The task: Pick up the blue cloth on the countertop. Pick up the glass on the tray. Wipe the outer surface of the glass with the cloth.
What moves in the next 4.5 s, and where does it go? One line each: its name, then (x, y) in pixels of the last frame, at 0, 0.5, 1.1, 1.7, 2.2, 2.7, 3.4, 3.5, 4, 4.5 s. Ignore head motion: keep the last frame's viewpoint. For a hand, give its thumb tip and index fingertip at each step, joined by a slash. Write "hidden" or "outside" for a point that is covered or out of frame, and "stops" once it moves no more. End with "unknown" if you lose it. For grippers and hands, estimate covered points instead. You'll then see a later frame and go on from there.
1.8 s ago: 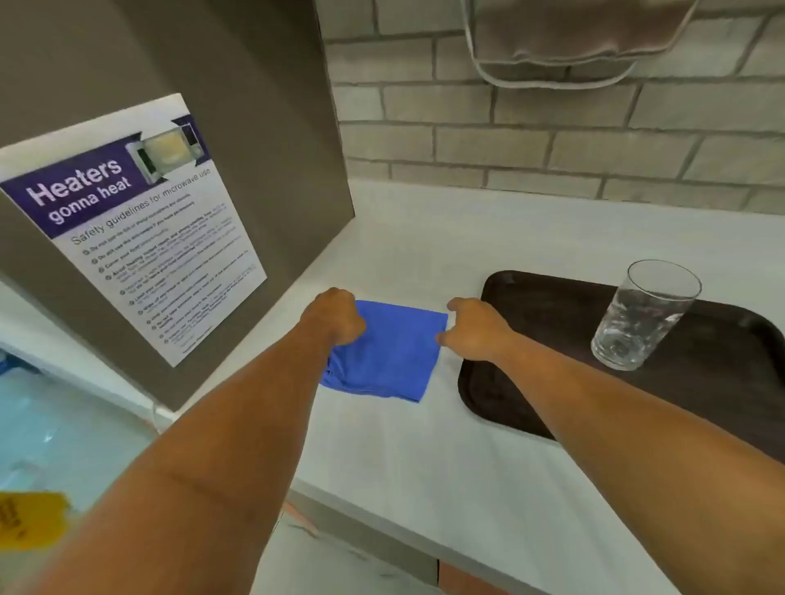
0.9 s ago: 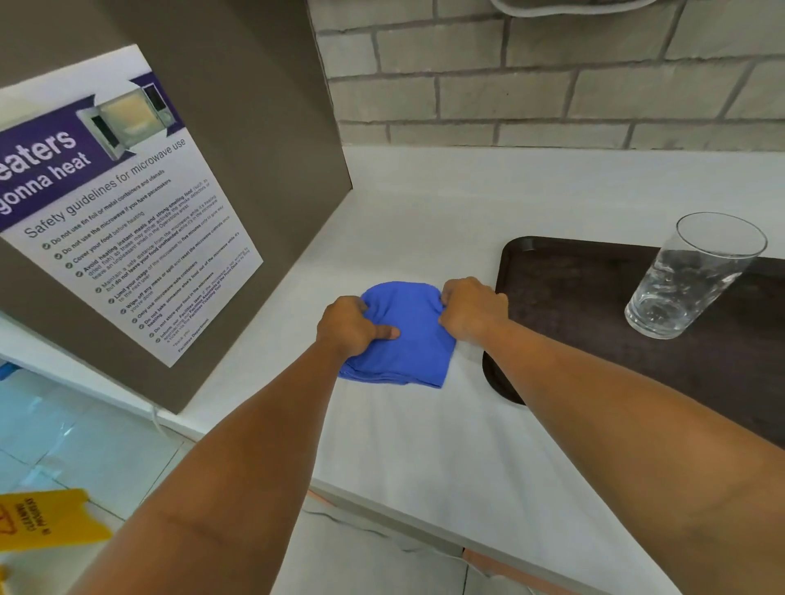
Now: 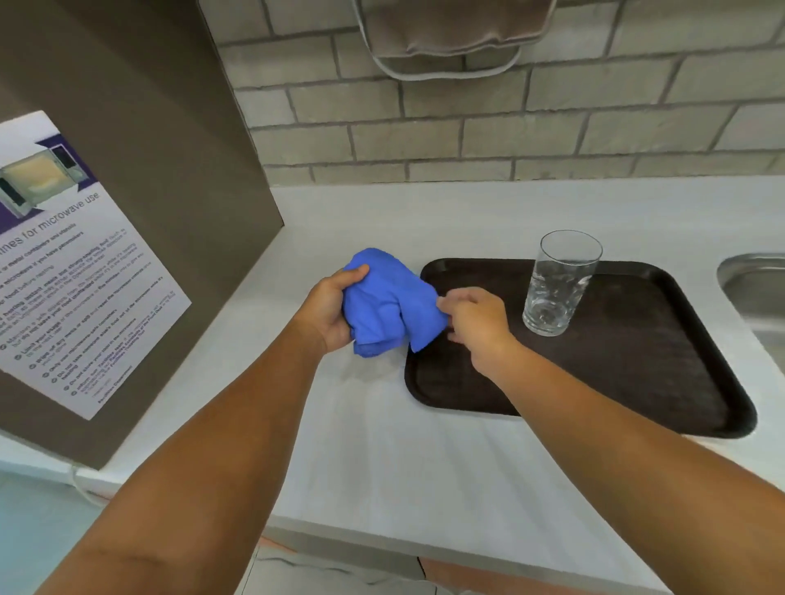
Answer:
blue cloth: (389, 303) (458, 298) (473, 286) (579, 189) (579, 195) (553, 217) (582, 207) (614, 196) (566, 203) (570, 214)
clear drinking glass: (561, 283) (561, 283) (563, 275) (600, 217) (610, 201) (601, 206) (611, 205) (617, 202) (605, 201) (597, 203)
left hand: (372, 270)/(383, 277) (454, 262)/(450, 269) (454, 248)/(459, 258) (598, 167)/(583, 127) (589, 144)/(570, 100) (538, 168)/(571, 159) (581, 142)/(564, 109) (618, 146)/(601, 73) (557, 148)/(573, 133) (553, 166)/(537, 134)
right hand: (442, 305)/(446, 310) (548, 307)/(583, 268) (546, 281)/(559, 263) (603, 193)/(541, 201) (611, 171)/(554, 192) (615, 171)/(560, 196) (620, 165)/(562, 185) (619, 163)/(557, 183) (631, 160)/(572, 186) (588, 174)/(563, 208)

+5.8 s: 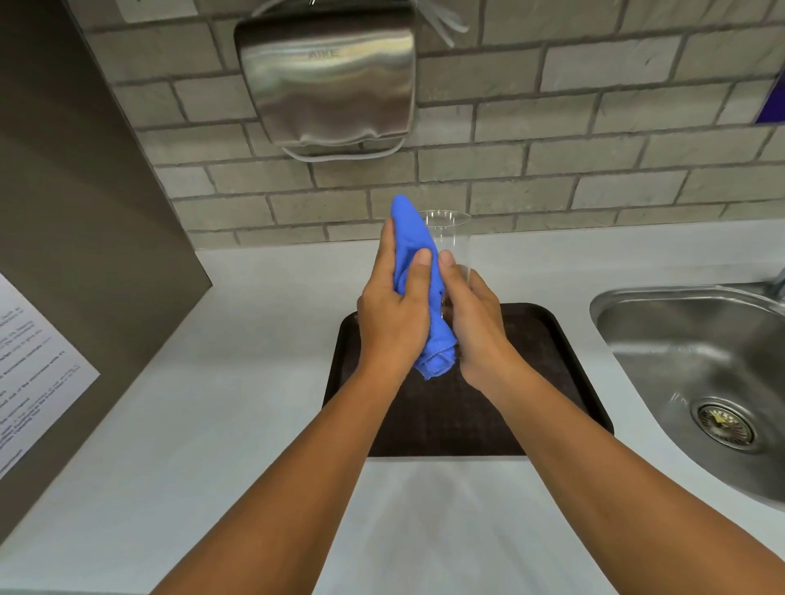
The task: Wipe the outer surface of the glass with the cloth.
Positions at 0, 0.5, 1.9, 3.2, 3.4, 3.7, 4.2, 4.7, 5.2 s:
blue cloth: (430, 290) (432, 291) (428, 285) (418, 297) (417, 288) (406, 297) (424, 291) (418, 291) (403, 297)
clear drinking glass: (449, 272) (448, 274) (450, 282) (443, 291) (445, 289) (439, 292) (444, 269) (442, 287) (435, 287)
left hand: (425, 252)/(396, 218) (423, 254)/(396, 218) (430, 253)/(400, 206) (409, 256)/(400, 229) (404, 249)/(406, 230) (390, 254)/(406, 251) (412, 259)/(385, 215) (405, 249)/(402, 219) (384, 252)/(402, 245)
right hand: (436, 255)/(425, 277) (437, 254)/(420, 287) (439, 248)/(413, 269) (440, 254)/(410, 289) (449, 257)/(407, 285) (454, 260)/(408, 289) (424, 261)/(413, 291) (441, 248)/(406, 278) (451, 248)/(421, 282)

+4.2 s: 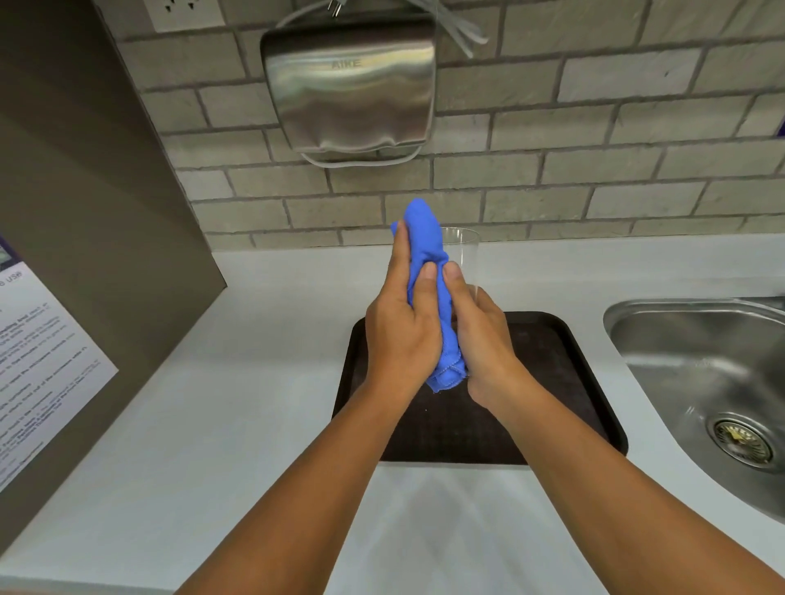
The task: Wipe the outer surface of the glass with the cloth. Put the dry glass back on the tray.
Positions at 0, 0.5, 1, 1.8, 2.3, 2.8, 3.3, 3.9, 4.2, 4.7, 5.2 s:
blue cloth: (442, 297) (435, 296) (420, 302) (414, 301) (412, 307) (438, 298) (423, 305) (385, 331) (380, 350) (377, 371) (376, 372)
clear drinking glass: (461, 276) (459, 294) (452, 293) (455, 290) (451, 293) (461, 287) (449, 302) (461, 324) (471, 342) stops
left hand: (430, 265)/(404, 221) (424, 255)/(421, 225) (402, 257)/(420, 251) (401, 259)/(422, 258) (396, 271)/(417, 268) (421, 264)/(413, 234) (402, 265)/(424, 265) (371, 311)/(401, 307) (370, 329)/(395, 322) (369, 346)/(390, 343) (369, 346)/(388, 345)
right hand: (442, 267)/(428, 296) (459, 255)/(422, 284) (470, 255)/(437, 288) (471, 258)/(423, 280) (467, 264)/(418, 287) (448, 253)/(427, 286) (437, 268)/(410, 297) (452, 307)/(446, 307) (450, 345)/(470, 324) (451, 349)/(480, 326) (446, 351)/(477, 327)

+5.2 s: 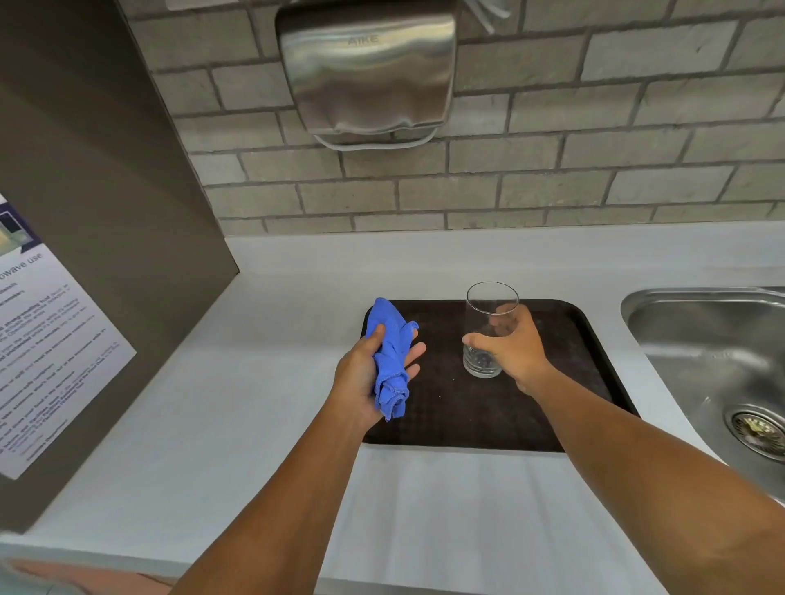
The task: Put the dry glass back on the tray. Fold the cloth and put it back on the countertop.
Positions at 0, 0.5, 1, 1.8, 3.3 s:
blue cloth: (391, 357) (390, 367) (320, 362) (292, 391) (292, 400)
left hand: (385, 331)/(403, 330) (397, 337)/(399, 325) (310, 352)/(299, 335) (253, 371)/(265, 355) (280, 386)/(265, 357)
right hand: (461, 338)/(493, 314) (417, 338)/(419, 305) (347, 338)/(359, 329) (332, 372)/(331, 356) (301, 419)/(311, 358)

